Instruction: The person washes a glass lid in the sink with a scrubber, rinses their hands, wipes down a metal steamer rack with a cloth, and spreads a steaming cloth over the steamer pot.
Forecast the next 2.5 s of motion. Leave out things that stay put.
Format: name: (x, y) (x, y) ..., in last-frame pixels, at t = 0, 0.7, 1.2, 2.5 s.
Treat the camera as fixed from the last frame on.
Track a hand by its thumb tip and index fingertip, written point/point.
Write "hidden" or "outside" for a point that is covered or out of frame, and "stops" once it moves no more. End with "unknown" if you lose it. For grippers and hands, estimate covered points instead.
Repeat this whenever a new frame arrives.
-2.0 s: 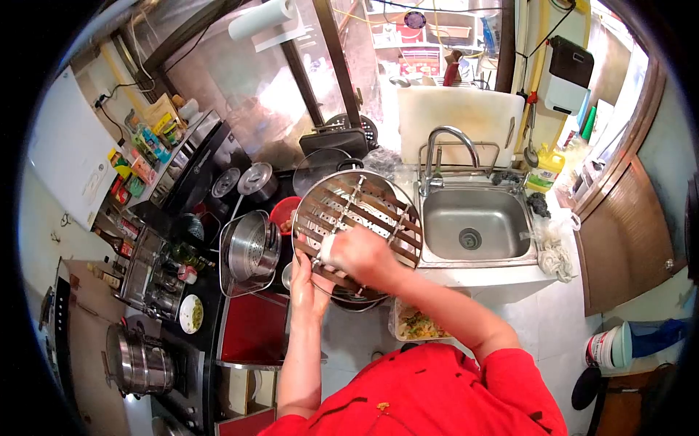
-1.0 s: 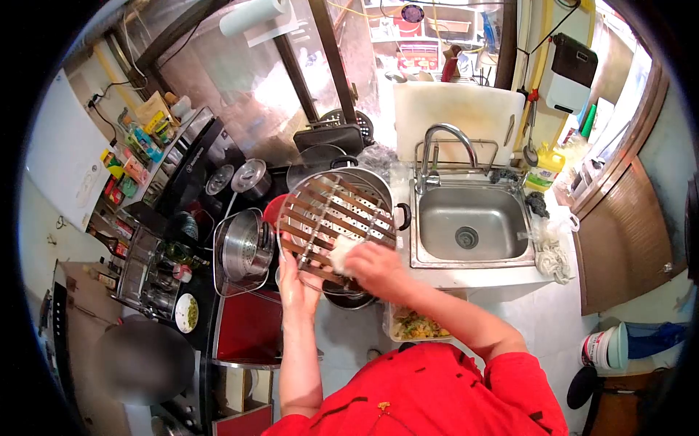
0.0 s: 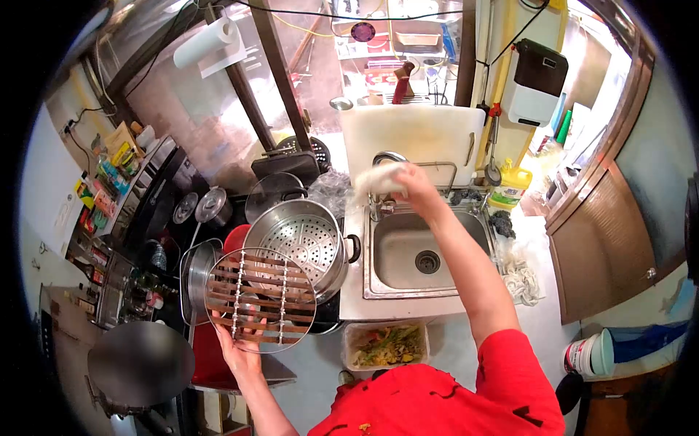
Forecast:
round slatted steamer rack: (260, 300) (260, 329) (219, 350) outside
small off-white wiping cloth: (378, 181) (400, 168) (386, 163) hidden
left hand: (216, 328)/(214, 310) (222, 365)/(216, 348) (200, 383)/(193, 371) outside
right hand: (395, 176)/(388, 171) (409, 144)/(401, 148) (434, 230)/(432, 229) outside

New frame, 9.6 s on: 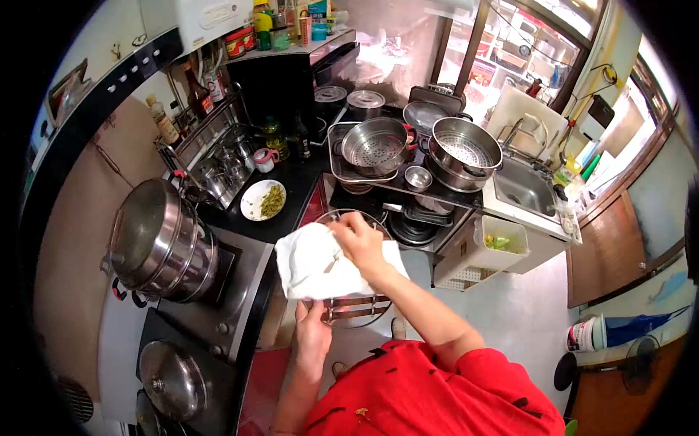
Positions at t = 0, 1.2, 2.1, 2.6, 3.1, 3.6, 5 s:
round slatted steamer rack: (344, 272) (355, 167) (345, 137) (406, 158) (316, 172) (340, 139) (385, 149)
large white steaming cloth: (328, 262) (396, 158) (375, 144) (404, 119) (375, 166) (429, 151) (425, 159)
left hand: (315, 295)/(316, 282) (320, 184)/(327, 173) (313, 151)/(318, 146) (376, 162)/(378, 162) (304, 183)/(309, 185) (316, 152)/(320, 153) (378, 155)/(371, 144)
right hand: (341, 234)/(335, 226) (397, 178)/(394, 176) (399, 144)/(393, 141) (398, 118)/(383, 118) (376, 151)/(366, 157) (442, 137)/(432, 138) (430, 145)/(423, 147)

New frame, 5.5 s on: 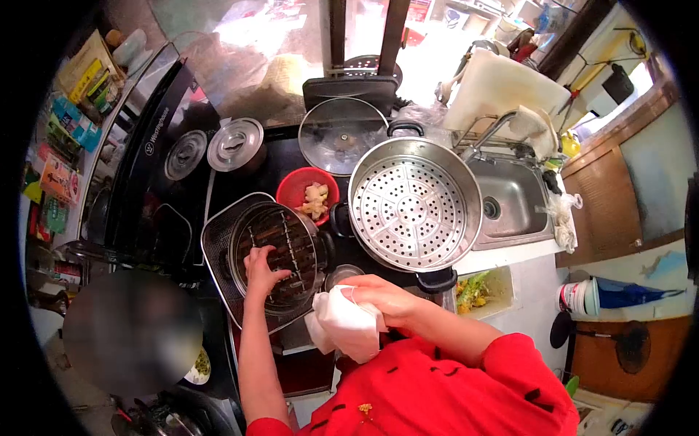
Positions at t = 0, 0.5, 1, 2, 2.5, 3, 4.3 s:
round slatted steamer rack: (277, 257) (277, 261) (267, 266) (255, 262) (256, 263) (244, 268) hidden
large white steaming cloth: (346, 323) (349, 314) (340, 314) (318, 315) (316, 313) (300, 309) (221, 258)
steel steamer tier with black handles: (275, 257) (275, 257) (270, 258) (249, 260) (248, 261) (239, 262) hidden
left hand: (286, 273)/(272, 249) (285, 276)/(271, 250) (275, 282)/(258, 255) (267, 280)/(252, 256) (267, 277)/(249, 257) (256, 254)/(244, 234) (227, 327)/(225, 323)
right hand: (345, 291)/(332, 291) (326, 292)/(326, 301) (314, 286)/(319, 292) (297, 285)/(298, 294) (294, 284)/(296, 290) (289, 274)/(282, 273) (298, 278)/(288, 270)

